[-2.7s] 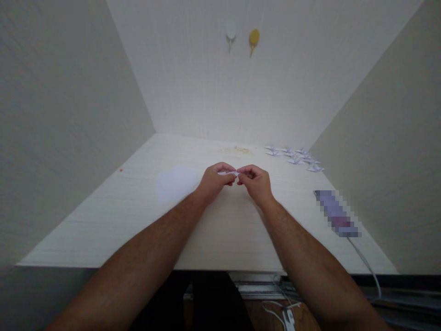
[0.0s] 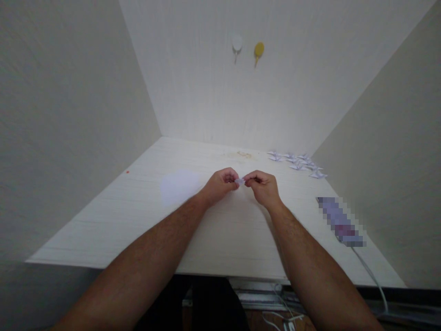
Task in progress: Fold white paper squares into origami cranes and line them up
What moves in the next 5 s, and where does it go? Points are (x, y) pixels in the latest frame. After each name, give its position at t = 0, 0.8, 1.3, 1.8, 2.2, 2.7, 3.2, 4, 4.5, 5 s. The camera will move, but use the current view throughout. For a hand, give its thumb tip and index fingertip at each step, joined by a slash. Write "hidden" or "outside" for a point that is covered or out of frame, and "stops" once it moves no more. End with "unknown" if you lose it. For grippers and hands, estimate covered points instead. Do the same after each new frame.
white paper crane: (240, 181) (244, 176) (244, 177) (241, 176) (243, 176) (242, 176) (243, 177) (241, 170) stops
left hand: (242, 186)/(237, 181) (243, 182)/(240, 180) (242, 182)/(241, 181) (240, 181)/(239, 173) (242, 180)/(238, 177) (242, 179)/(238, 176) (241, 179)/(237, 176) (241, 175)/(237, 168) (242, 175)/(238, 173) (240, 176)/(240, 175)
right hand: (249, 180)/(244, 178) (243, 176)/(247, 180) (245, 175)/(247, 179) (246, 174)/(248, 175) (243, 178)/(247, 178) (245, 174)/(247, 177) (245, 174)/(249, 177) (244, 174)/(247, 175) (239, 178)/(243, 176) (241, 176)/(243, 177)

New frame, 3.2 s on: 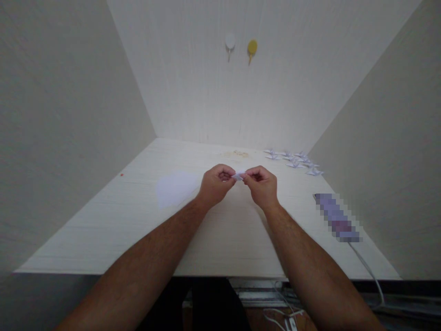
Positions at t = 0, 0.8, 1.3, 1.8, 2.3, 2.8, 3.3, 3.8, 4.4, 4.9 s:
right hand: (241, 174)/(246, 177) (241, 174)/(244, 175) (235, 178)/(239, 176) (238, 176)/(239, 176) (238, 175)/(241, 178) (235, 175)/(239, 178) (237, 174)/(240, 175) (238, 174)/(241, 173) (239, 173)/(242, 168) (240, 174)/(242, 174)

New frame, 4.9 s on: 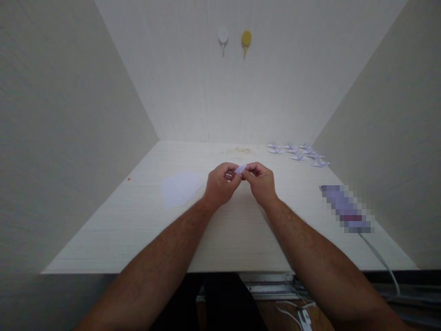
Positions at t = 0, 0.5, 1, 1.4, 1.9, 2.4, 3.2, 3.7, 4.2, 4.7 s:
white paper crane: (240, 170) (240, 170) (242, 170) (242, 169) (240, 168) (239, 169) (237, 178) stops
left hand: (240, 174)/(240, 171) (234, 172)/(236, 174) (238, 171)/(237, 173) (241, 171)/(237, 170) (239, 171)/(233, 168) (238, 171)/(233, 168) (240, 177)/(234, 175) (242, 182)/(238, 179) (241, 186)/(240, 177) (241, 182)/(238, 177)
right hand: (242, 171)/(244, 171) (238, 174)/(243, 173) (239, 173)/(244, 172) (244, 173)/(247, 167) (245, 169)/(247, 166) (245, 172)/(245, 170) (243, 177)/(244, 176) (243, 179)/(242, 181) stops

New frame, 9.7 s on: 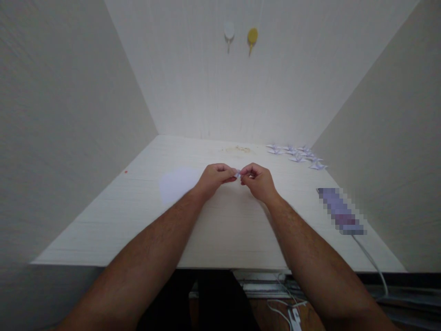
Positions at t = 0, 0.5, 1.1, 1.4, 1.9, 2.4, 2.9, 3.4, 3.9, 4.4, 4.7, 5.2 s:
white paper crane: (238, 175) (237, 174) (238, 176) (237, 177) (240, 178) (239, 177) (240, 181) (238, 180) (238, 182) stops
left hand: (238, 172)/(235, 174) (235, 173)/(235, 174) (236, 178)/(236, 180) (238, 178)/(236, 180) (239, 177)/(233, 179) (241, 177)/(236, 179) (239, 180)/(234, 183) (233, 179)/(232, 184) (230, 179)/(228, 186) (232, 184)/(230, 188) (233, 181)/(227, 187) (237, 183)/(234, 186)
right hand: (241, 177)/(242, 175) (239, 175)/(242, 175) (240, 177)/(242, 183) (241, 178)/(244, 187) (246, 177)/(249, 186) (239, 176)/(242, 183) (243, 181)/(246, 186) (247, 184)/(247, 189) (251, 185)/(251, 191) (253, 185)/(253, 191) (254, 182)/(256, 188) (248, 184)/(249, 187)

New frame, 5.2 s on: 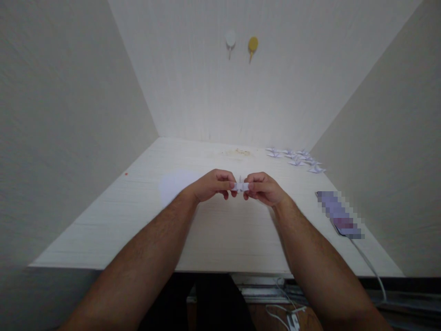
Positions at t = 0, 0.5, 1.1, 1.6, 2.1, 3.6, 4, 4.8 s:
white paper crane: (240, 187) (239, 190) (240, 189) (240, 183) (238, 180) (239, 183) (238, 182) (238, 170)
left hand: (236, 186)/(234, 190) (236, 188)/(232, 192) (236, 188)/(232, 191) (237, 183)/(233, 185) (236, 180)/(230, 181) (234, 181)/(233, 185) (233, 180)/(231, 185) (238, 174)/(236, 175)
right hand: (247, 187)/(249, 190) (245, 192)/(244, 195) (248, 191)/(248, 195) (246, 185)/(249, 189) (242, 184)/(246, 187) (247, 183)/(248, 188) (248, 183)/(249, 188) (244, 172)/(245, 172)

